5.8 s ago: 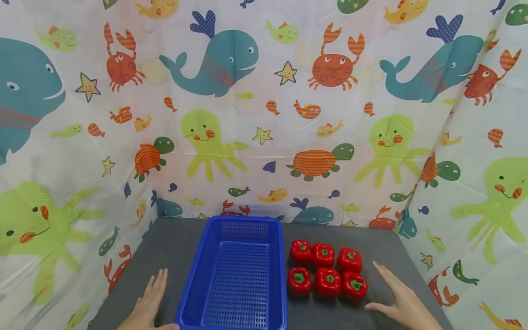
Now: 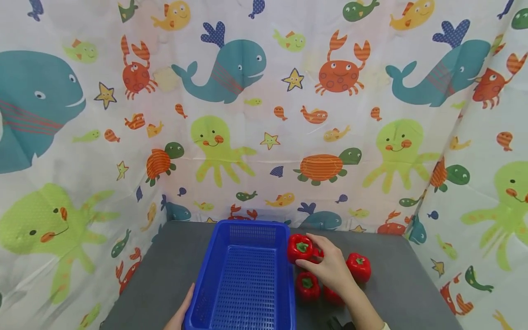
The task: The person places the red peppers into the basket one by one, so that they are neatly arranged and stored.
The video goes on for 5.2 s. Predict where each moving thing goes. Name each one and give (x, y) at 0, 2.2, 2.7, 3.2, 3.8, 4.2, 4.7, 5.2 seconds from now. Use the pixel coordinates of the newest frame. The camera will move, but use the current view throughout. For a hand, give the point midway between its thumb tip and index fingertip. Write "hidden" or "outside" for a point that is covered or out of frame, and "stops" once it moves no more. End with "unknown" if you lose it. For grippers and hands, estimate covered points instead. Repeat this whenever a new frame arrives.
red bell pepper: (300, 248) (254, 235) (238, 240) (234, 241) (232, 243) stops
right hand: (302, 245) (256, 230) (242, 237) (238, 239) (237, 237) (253, 234) (292, 250) (334, 275)

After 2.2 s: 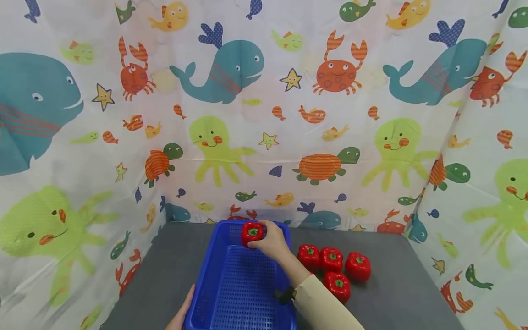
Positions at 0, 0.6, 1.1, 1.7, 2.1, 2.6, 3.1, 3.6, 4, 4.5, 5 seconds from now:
red bell pepper: (253, 235) (238, 240) (234, 242) stops
right hand: (256, 230) (241, 237) (238, 239) (237, 237) (253, 234) (292, 250) (334, 274) (339, 282) (341, 283) (344, 287) (344, 270)

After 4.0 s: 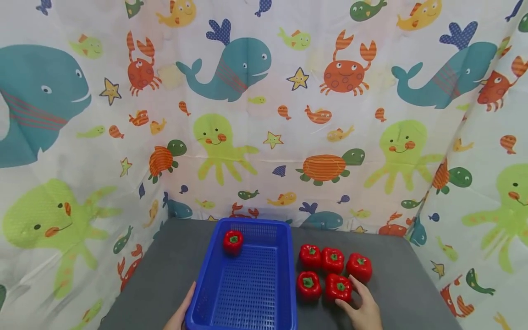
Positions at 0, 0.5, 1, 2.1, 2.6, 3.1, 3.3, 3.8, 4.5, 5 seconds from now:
red bell pepper: (338, 289) (342, 292) (339, 277) (312, 250) (292, 238) (275, 233) (269, 231) (261, 233) (253, 240) (255, 240)
right hand: (342, 284) (345, 288) (346, 272) (316, 243) (296, 234) (278, 228) (274, 227) (265, 228) (258, 235) (258, 234)

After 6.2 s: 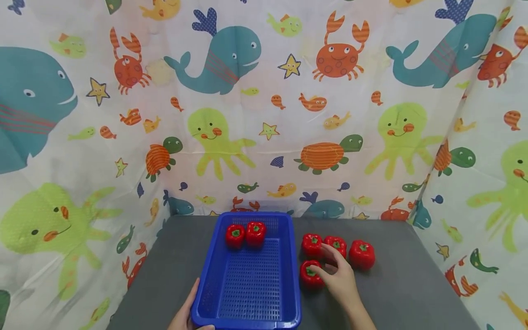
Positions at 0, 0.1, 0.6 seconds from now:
right hand: (316, 252) (317, 258) (317, 273)

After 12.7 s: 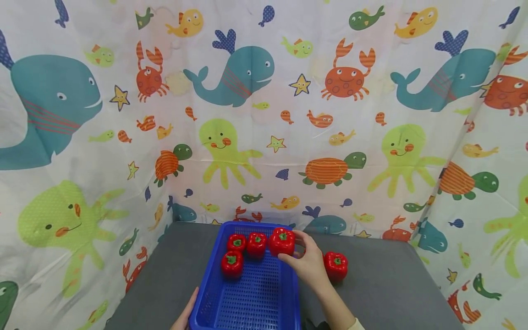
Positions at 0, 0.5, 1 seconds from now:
red bell pepper: (282, 242) (270, 241) (261, 248)
right hand: (288, 241) (274, 239) (266, 248)

